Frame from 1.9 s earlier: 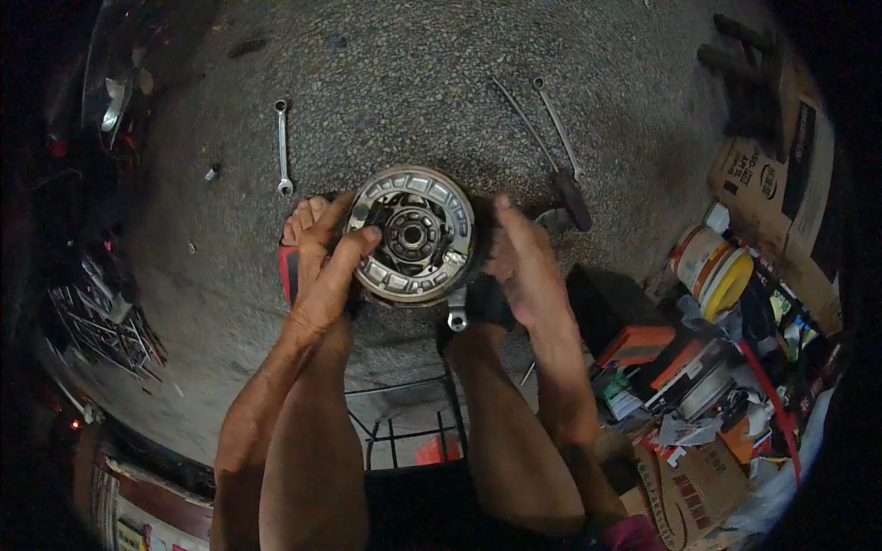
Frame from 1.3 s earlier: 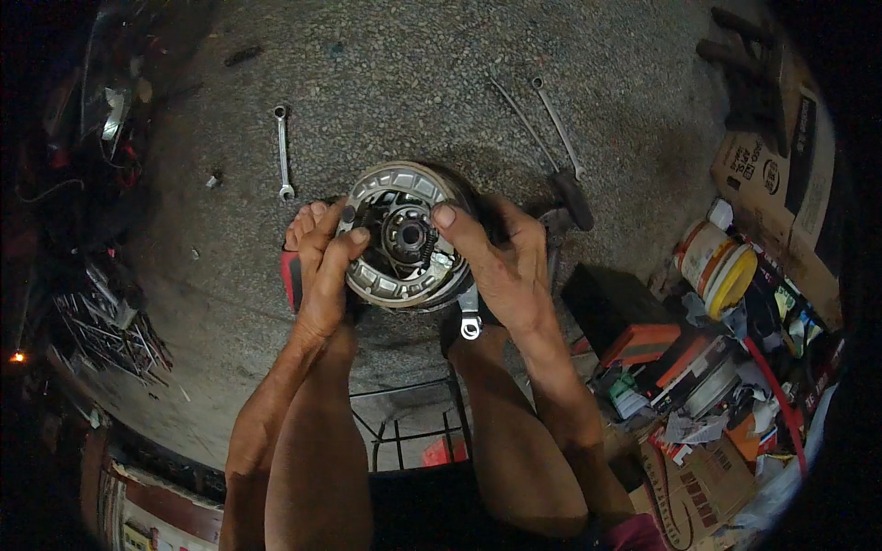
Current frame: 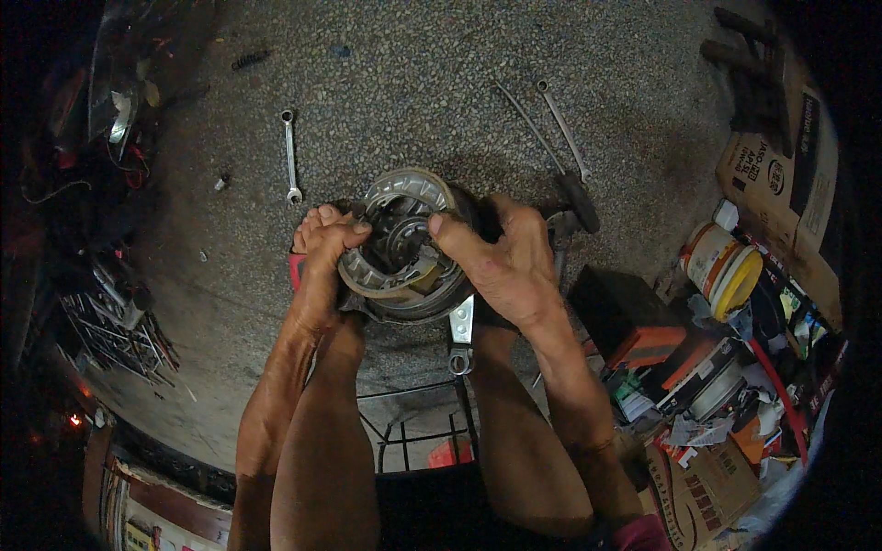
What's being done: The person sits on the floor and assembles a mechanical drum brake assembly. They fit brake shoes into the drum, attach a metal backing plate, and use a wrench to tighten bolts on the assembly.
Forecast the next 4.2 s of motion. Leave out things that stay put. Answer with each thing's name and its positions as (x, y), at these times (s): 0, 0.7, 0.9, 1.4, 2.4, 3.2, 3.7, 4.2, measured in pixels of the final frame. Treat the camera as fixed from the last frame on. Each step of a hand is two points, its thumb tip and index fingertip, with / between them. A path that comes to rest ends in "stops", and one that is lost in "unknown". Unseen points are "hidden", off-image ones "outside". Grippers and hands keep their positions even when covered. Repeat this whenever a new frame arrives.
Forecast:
metal drum brake assembly with shoes and lever arm: (407, 245) (387, 212) (402, 225) (414, 225) (420, 224) (383, 204) (388, 207) (376, 185)
left hand: (354, 225)/(363, 210) (312, 215)/(348, 209) (328, 213)/(352, 212) (350, 218)/(354, 217) (388, 269)/(354, 218) (336, 216)/(352, 208) (318, 204)/(339, 221) (344, 224)/(347, 209)
right hand: (443, 248)/(442, 210) (403, 238)/(445, 194) (439, 210)/(442, 216) (461, 203)/(443, 232) (486, 180)/(459, 149) (462, 219)/(454, 229) (450, 231)/(430, 261) (404, 232)/(414, 241)

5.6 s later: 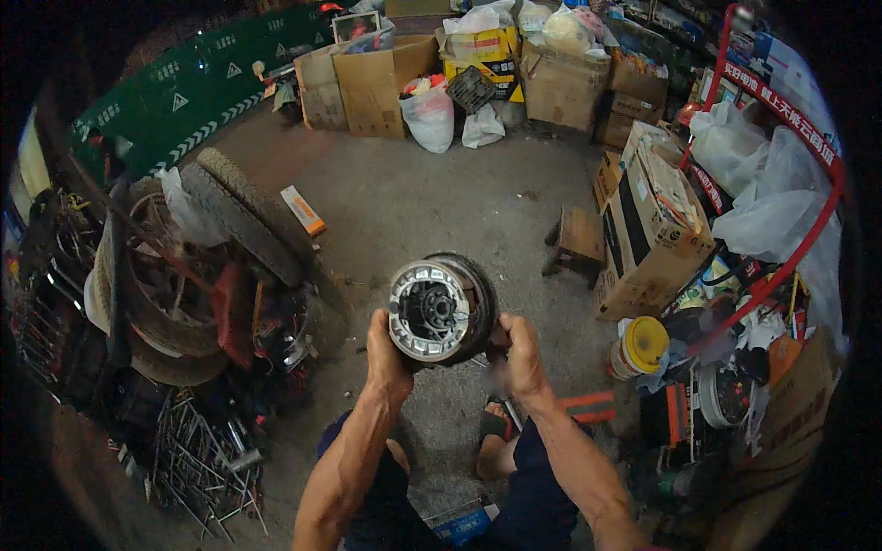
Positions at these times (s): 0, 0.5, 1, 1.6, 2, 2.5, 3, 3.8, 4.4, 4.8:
metal drum brake assembly with shoes and lever arm: (441, 309) (426, 312) (408, 322) (407, 326) (411, 328) (404, 330) (403, 329) (414, 336) stops
left hand: (383, 309)/(408, 309) (373, 317)/(396, 314) (346, 310)/(380, 313) (352, 316)/(381, 315) (370, 338)/(395, 329) (356, 329)/(383, 326) (362, 326)/(383, 321) (364, 335)/(390, 333) (367, 338)/(396, 334) (363, 333)/(389, 329)
right hand: (511, 312)/(493, 335) (492, 307)/(464, 327) (473, 316)/(445, 323) (470, 318)/(445, 333) (473, 319)/(447, 330) (461, 317)/(455, 357) (443, 344)/(451, 368) (449, 342)/(449, 374) (457, 330)/(449, 360) (455, 329)/(442, 358)

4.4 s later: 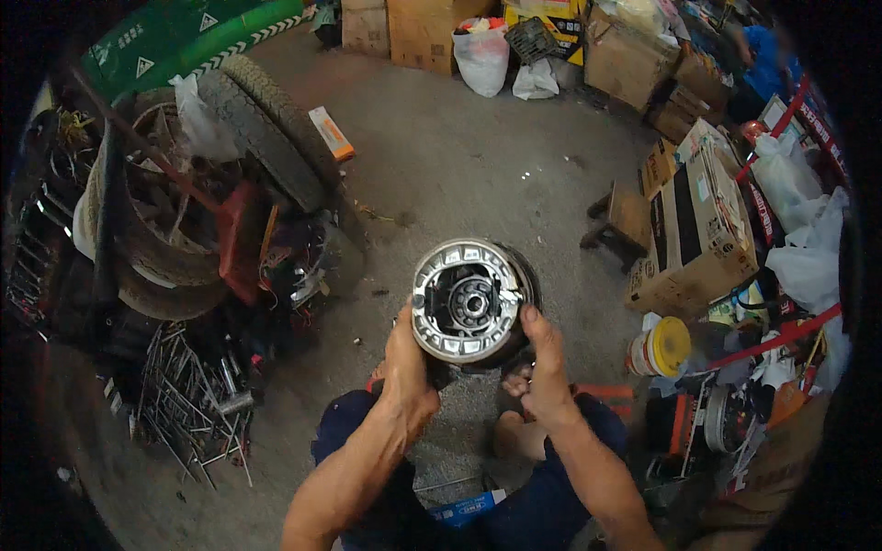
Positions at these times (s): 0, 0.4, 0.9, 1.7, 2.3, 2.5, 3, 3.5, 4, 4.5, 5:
metal drum brake assembly with shoes and lever arm: (473, 303) (474, 302) (480, 308) (521, 328) (507, 344) (513, 344) (513, 344) (510, 341) (547, 357) (524, 351) (490, 348)
left hand: (411, 296)/(446, 295) (408, 290)/(440, 288) (407, 282)/(434, 308) (535, 372)/(483, 338) (478, 335)/(462, 325) (482, 343)/(472, 322) (493, 352)/(481, 330) (484, 343)/(481, 330) (481, 348)/(481, 353) (486, 313)/(500, 329) (446, 312)/(477, 337)
right hand: (532, 307)/(509, 340) (534, 307)/(503, 337) (548, 301)/(522, 299) (579, 305)/(546, 287) (546, 284)/(518, 311) (552, 282)/(518, 309) (545, 284)/(511, 299) (549, 283)/(517, 298) (611, 336)/(590, 296) (571, 289)/(547, 313) (521, 303)/(519, 320)

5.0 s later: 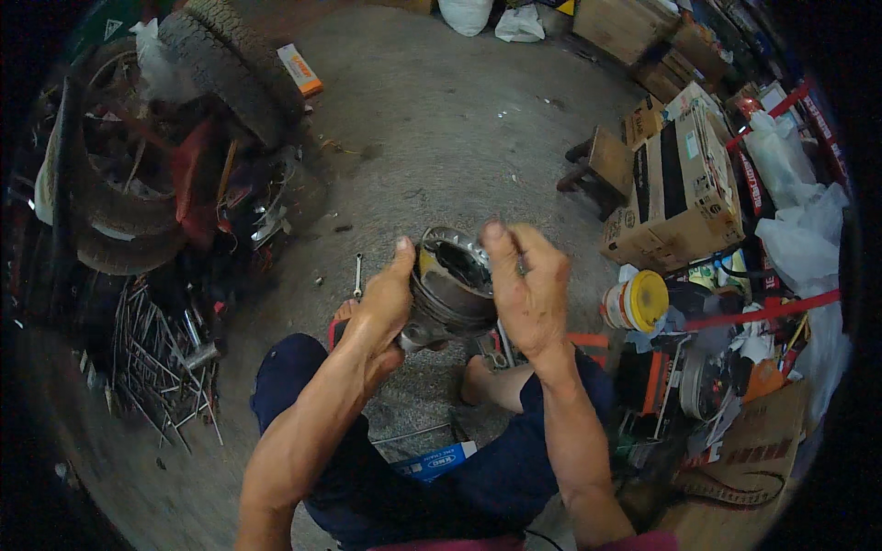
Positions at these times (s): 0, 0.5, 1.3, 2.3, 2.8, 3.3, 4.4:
metal drum brake assembly with shoes and lever arm: (455, 282) (446, 284) (438, 286) (479, 284) (483, 271) (476, 273) (470, 283)
left hand: (405, 240)/(442, 271) (424, 240)/(436, 268) (426, 236)/(436, 263) (428, 235)/(456, 255) (443, 243)/(419, 246) (451, 256)/(411, 256) (451, 275)/(423, 280)
right hand: (490, 228)/(489, 251) (443, 257)/(464, 288) (438, 257)/(464, 294) (521, 214)/(518, 244) (534, 215)/(507, 234) (532, 215)/(504, 233) (508, 232)/(511, 239)

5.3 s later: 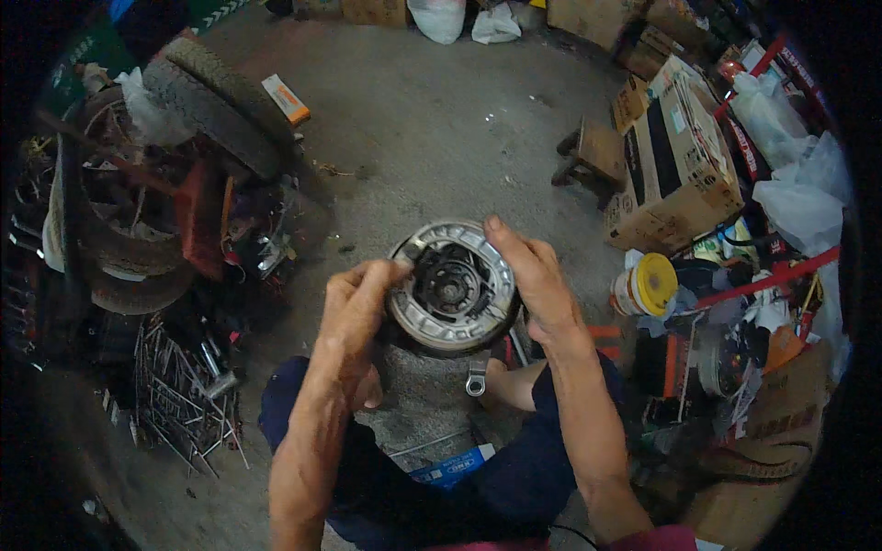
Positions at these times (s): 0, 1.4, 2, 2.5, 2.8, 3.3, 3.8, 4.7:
metal drum brake assembly with shoes and lever arm: (451, 289) (422, 255) (439, 264) (453, 282) (450, 280) (427, 256) (427, 260) (412, 241)
left hand: (403, 262)/(393, 272) (359, 253)/(376, 272) (366, 247)/(390, 261) (396, 264)/(403, 278) (393, 269)/(397, 273) (361, 263)/(381, 266) (373, 279)/(390, 281) (352, 259)/(380, 263)
right hand: (491, 219)/(470, 255) (485, 234)/(461, 252) (496, 227)/(470, 254) (498, 223)/(478, 255) (507, 224)/(479, 249) (503, 214)/(459, 242) (488, 241)/(470, 280) (479, 296)/(463, 301)

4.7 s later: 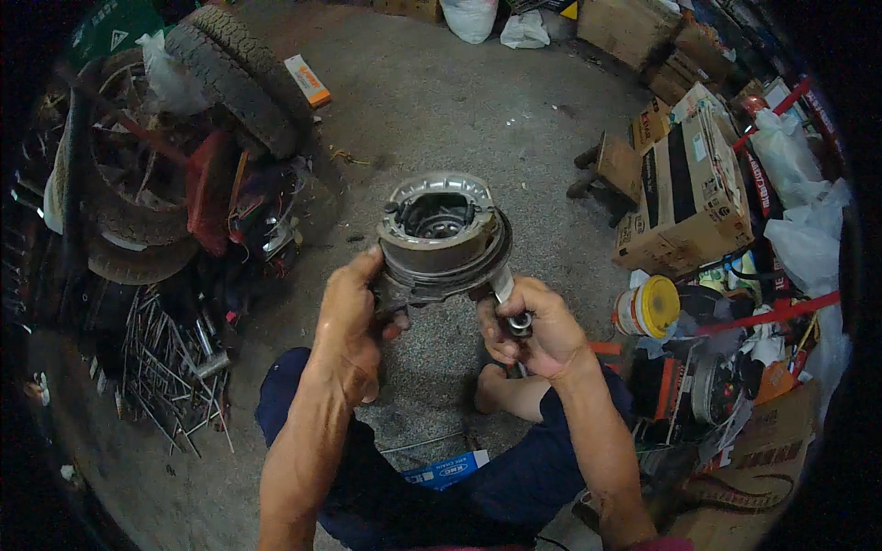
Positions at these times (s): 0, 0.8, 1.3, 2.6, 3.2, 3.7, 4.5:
metal drum brake assembly with shoes and lever arm: (442, 238) (419, 278) (471, 240) (445, 244) (463, 230) (471, 234) (470, 231)
left hand: (375, 250)/(404, 257) (305, 235)/(323, 212) (348, 218)/(413, 227) (363, 238)/(398, 249) (380, 230)/(424, 243) (387, 233)/(428, 247) (382, 229)/(423, 243)
right hand: (507, 302)/(489, 306) (519, 337)/(471, 325) (569, 244)/(489, 285) (543, 242)/(469, 279) (575, 237)/(501, 275) (566, 238)/(503, 270) (581, 244)/(515, 271)

